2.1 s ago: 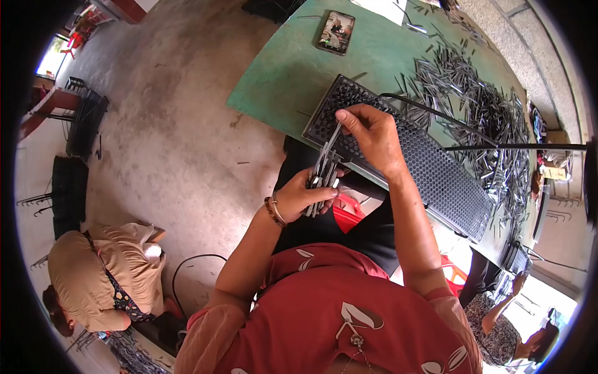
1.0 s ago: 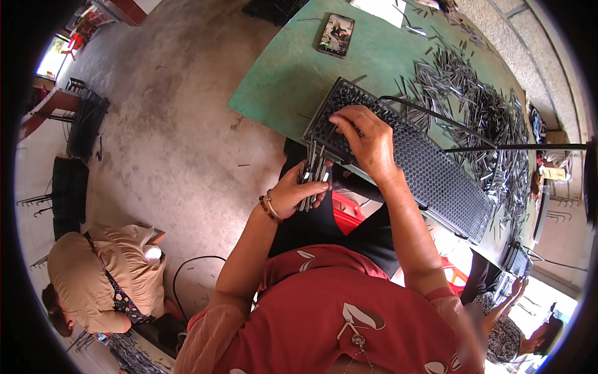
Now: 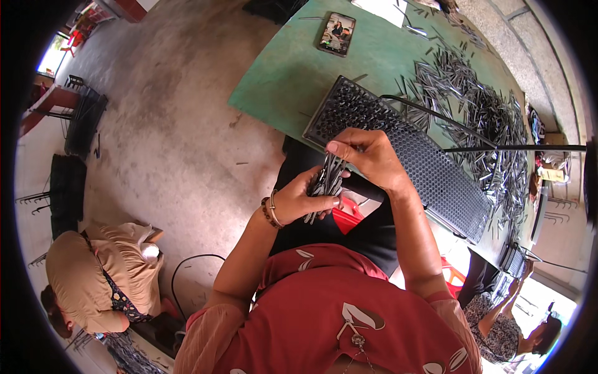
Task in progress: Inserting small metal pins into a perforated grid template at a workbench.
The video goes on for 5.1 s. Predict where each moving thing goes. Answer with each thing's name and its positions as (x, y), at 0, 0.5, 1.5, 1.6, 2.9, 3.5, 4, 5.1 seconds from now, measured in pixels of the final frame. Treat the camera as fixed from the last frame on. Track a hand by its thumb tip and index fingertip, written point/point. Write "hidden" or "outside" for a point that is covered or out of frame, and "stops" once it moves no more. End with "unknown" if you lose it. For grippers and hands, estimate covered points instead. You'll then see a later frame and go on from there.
bundle of metal pins: (326, 185) (332, 183) (329, 187) (329, 187) (329, 188) (331, 189) (336, 190) (343, 183)
left hand: (338, 201)/(346, 176) (344, 202)/(351, 177) (341, 202)/(346, 182) (341, 202)/(346, 182) (341, 200)/(348, 180) (343, 201)/(350, 181) (348, 203)/(354, 184) (356, 191)/(363, 177)
right hand: (331, 148)/(331, 150) (339, 146)/(339, 143) (348, 135)/(348, 124) (348, 136)/(347, 125) (351, 135)/(350, 122) (344, 141)/(340, 125) (359, 143)/(356, 127) (363, 128)/(365, 122)

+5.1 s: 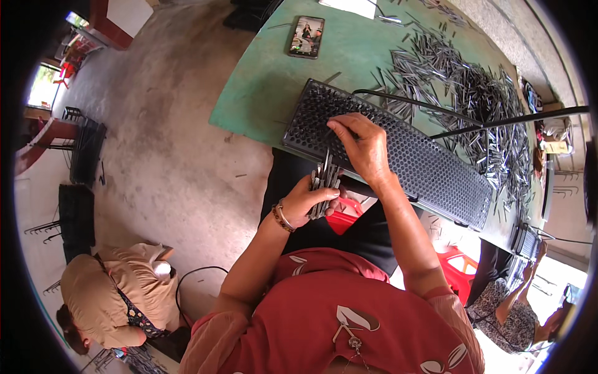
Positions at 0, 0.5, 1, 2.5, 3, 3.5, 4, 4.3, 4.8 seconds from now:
right hand: (334, 128)/(334, 121) (328, 139)/(328, 128) (327, 138)/(327, 127) (323, 133)/(323, 124) (331, 141)/(332, 130) (351, 129)/(351, 128) (336, 135)/(335, 125) (335, 140)/(337, 130) (341, 165)/(341, 166)

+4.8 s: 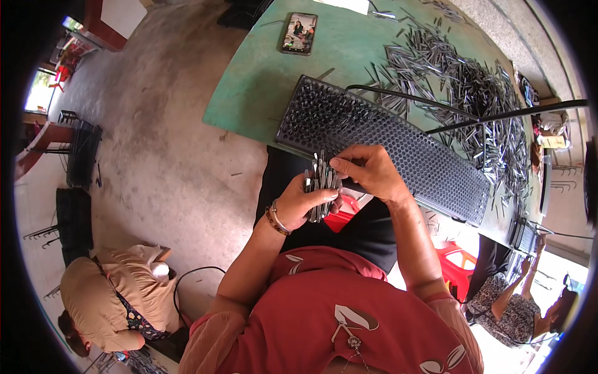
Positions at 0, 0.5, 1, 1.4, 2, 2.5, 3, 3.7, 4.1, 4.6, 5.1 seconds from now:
bundle of metal pins: (320, 185) (320, 186) (315, 186) (317, 186) (312, 183) (338, 181) (347, 188) (355, 189) stops
left hand: (334, 193)/(342, 179) (333, 192)/(342, 178) (329, 188)/(336, 177) (332, 189)/(336, 182) (328, 185)/(332, 171) (354, 182)/(354, 169) (361, 189)/(364, 183) (370, 200)/(373, 194) stops
right hand: (335, 162)/(336, 163) (337, 124)/(337, 118) (325, 139)/(325, 128) (323, 142)/(326, 133) (336, 167)/(338, 161) (366, 162)/(363, 159) (370, 115)/(376, 108) (372, 158)/(370, 159) (400, 116)/(400, 115) (388, 114)/(393, 109) (379, 122)/(382, 112)

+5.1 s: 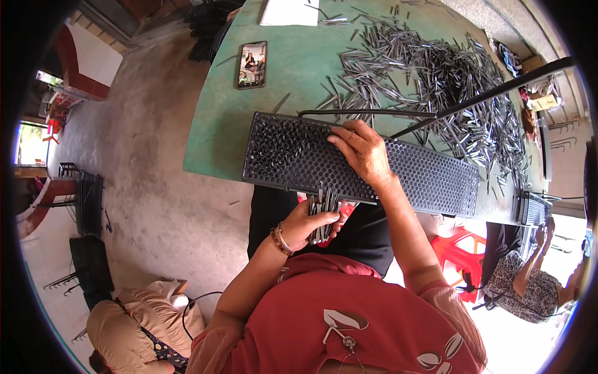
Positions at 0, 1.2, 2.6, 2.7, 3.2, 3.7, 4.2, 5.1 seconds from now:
left hand: (336, 216)/(344, 206) (339, 212)/(344, 207) (326, 200)/(337, 202) (327, 200)/(335, 205) (328, 202)/(336, 205) (327, 202)/(335, 206) (332, 207)/(338, 209) (333, 206)/(338, 209)
right hand: (336, 140)/(337, 129) (329, 179)/(330, 177) (337, 166)/(338, 168) (333, 176)/(334, 176) (352, 127)/(355, 116) (337, 130)/(338, 120) (339, 127)/(341, 119) (346, 141)/(350, 132)

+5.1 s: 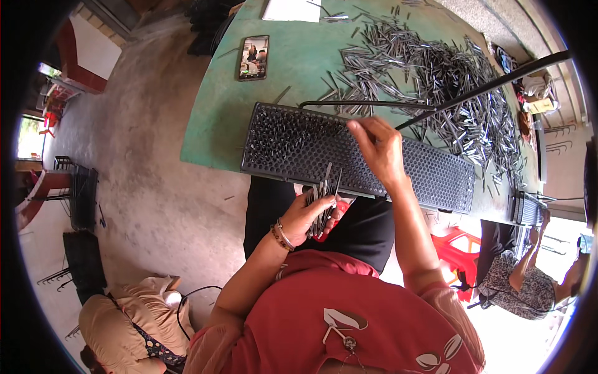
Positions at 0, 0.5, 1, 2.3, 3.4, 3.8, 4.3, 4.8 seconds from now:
right hand: (347, 132)/(352, 124) (338, 166)/(335, 165) (350, 131)/(348, 126) (335, 136)/(332, 127) (340, 153)/(337, 153) (340, 124)/(341, 118) (335, 133)/(336, 125) (332, 137)/(333, 126)

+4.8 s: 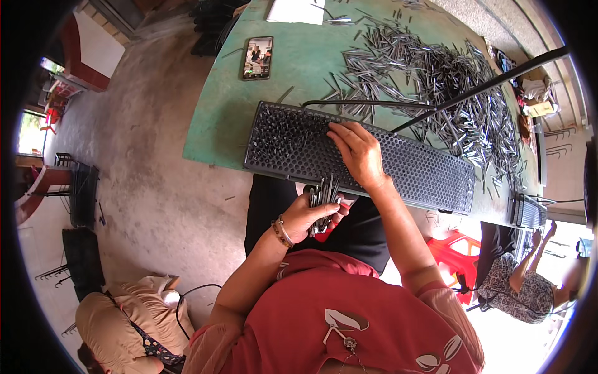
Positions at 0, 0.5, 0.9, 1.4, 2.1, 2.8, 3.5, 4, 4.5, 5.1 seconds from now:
bundle of metal pins: (322, 203) (325, 203) (322, 201) (321, 201) (307, 195) (314, 195) (317, 199) stops
few metal pins: hidden hidden hidden hidden (335, 148) (338, 164) hidden hidden hidden hidden
left hand: (336, 207)/(341, 201) (338, 208)/(343, 201) (335, 205)/(340, 198) (335, 205)/(342, 196) (318, 187)/(326, 184) (325, 187)/(327, 189) (328, 196)/(333, 191) (327, 189)/(333, 184) (331, 195)/(337, 193) (328, 195)/(336, 189)
right hand: (334, 136)/(335, 126) (332, 136)/(331, 124) (335, 135)/(336, 123) (337, 136)/(336, 126) (348, 133)/(347, 125) (346, 157)/(345, 145) (332, 136)/(331, 124) (338, 161)/(338, 162) (341, 127)/(346, 116) (336, 136)/(340, 127)

